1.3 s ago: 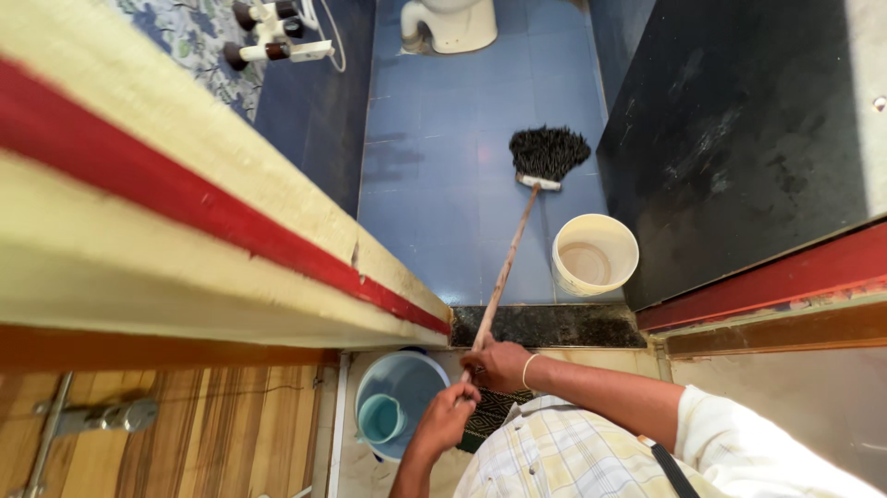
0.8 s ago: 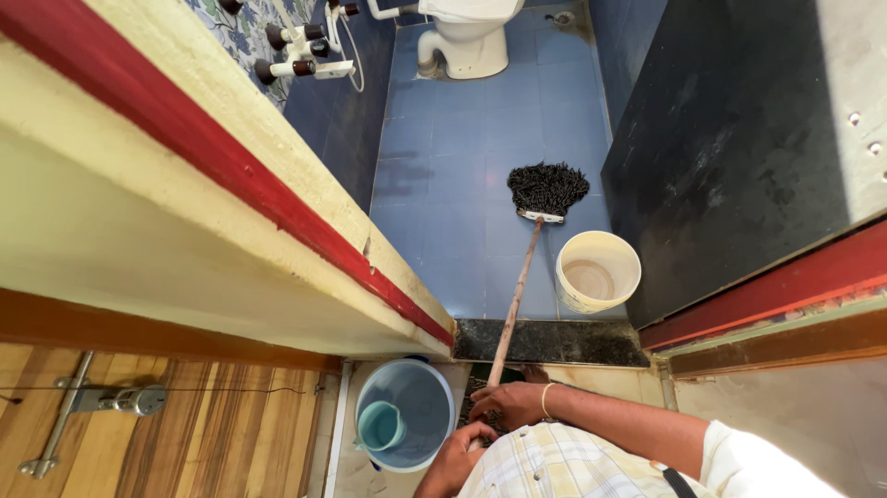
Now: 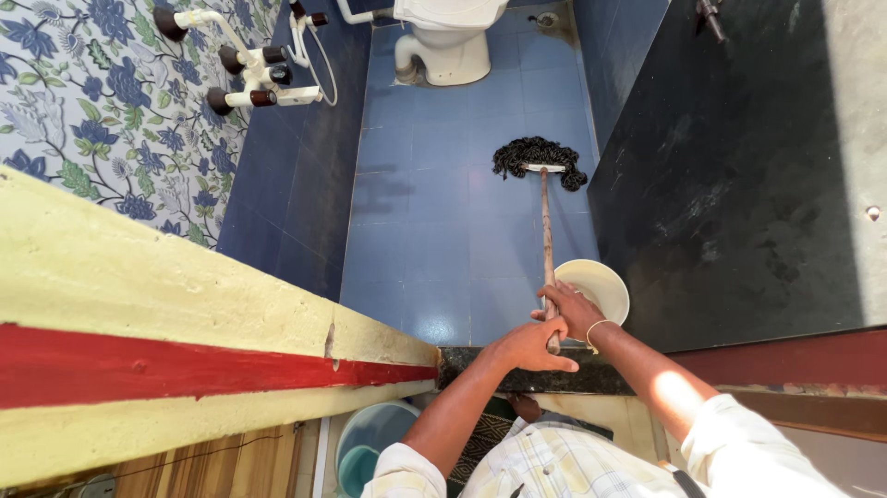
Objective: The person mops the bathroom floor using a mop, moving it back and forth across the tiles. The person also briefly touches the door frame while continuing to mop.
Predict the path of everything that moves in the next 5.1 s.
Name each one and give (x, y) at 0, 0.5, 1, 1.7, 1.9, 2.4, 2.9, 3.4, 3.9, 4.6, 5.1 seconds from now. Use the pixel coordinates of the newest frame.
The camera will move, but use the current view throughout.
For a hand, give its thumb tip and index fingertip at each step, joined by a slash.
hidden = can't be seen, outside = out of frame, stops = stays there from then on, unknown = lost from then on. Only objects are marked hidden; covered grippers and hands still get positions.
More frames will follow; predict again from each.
black string mop with wooden handle: (545, 172) (512, 265) (448, 435) (453, 279) (458, 210) (458, 226) (450, 426) (445, 371) (441, 188) (445, 145) (427, 168)
left hand: (571, 366)/(557, 340) (503, 459)/(484, 446) outside outside (502, 414)/(480, 423) (497, 402)/(484, 412) outside outside (529, 375)/(508, 369) (453, 298)/(447, 299) (390, 316)/(411, 303)
right hand: (537, 323)/(541, 295) (480, 382)/(482, 352) outside (471, 442)/(476, 424) (466, 371)/(472, 351) (462, 377)/(464, 348) outside outside/(495, 497) (479, 337)/(492, 324) (443, 291)/(446, 281) (407, 301)/(406, 297)

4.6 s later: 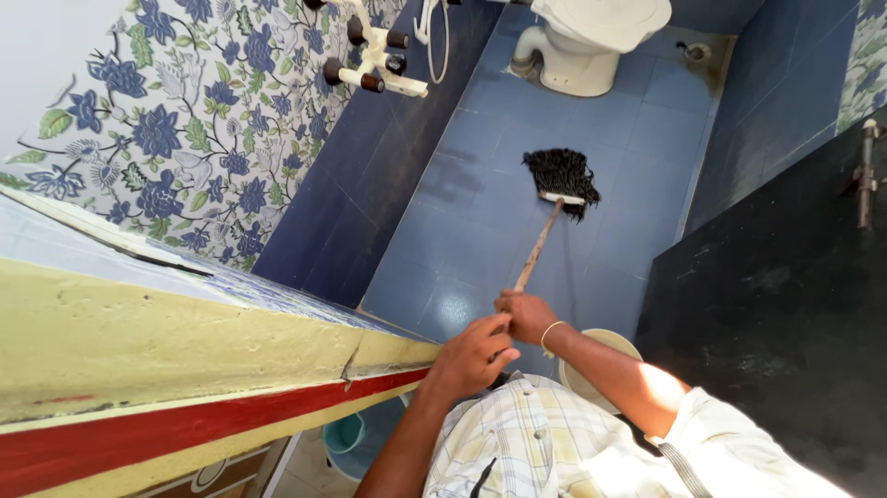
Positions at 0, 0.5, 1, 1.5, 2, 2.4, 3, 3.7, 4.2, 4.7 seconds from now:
black string mop with wooden handle: (560, 202) (540, 228) (558, 192) (613, 124) (617, 136) (550, 211) (525, 231) (553, 119) (565, 99) (561, 183)
left hand: (514, 355)/(507, 350) (461, 360)/(484, 360) (470, 333)/(501, 322) (552, 253)/(570, 238) (565, 263)/(578, 261) (527, 339)/(538, 339) (560, 382)/(562, 393) (571, 217)/(582, 218) (551, 234)/(543, 209) (460, 293)/(465, 290)
right hand: (499, 324)/(505, 317) (469, 330)/(469, 325) (476, 303)/(487, 303) (554, 245)/(553, 232) (576, 256)/(576, 244) (525, 319)/(523, 300) (500, 334)/(525, 330) (525, 216)/(545, 215) (544, 218)/(542, 212) (474, 286)/(478, 280)

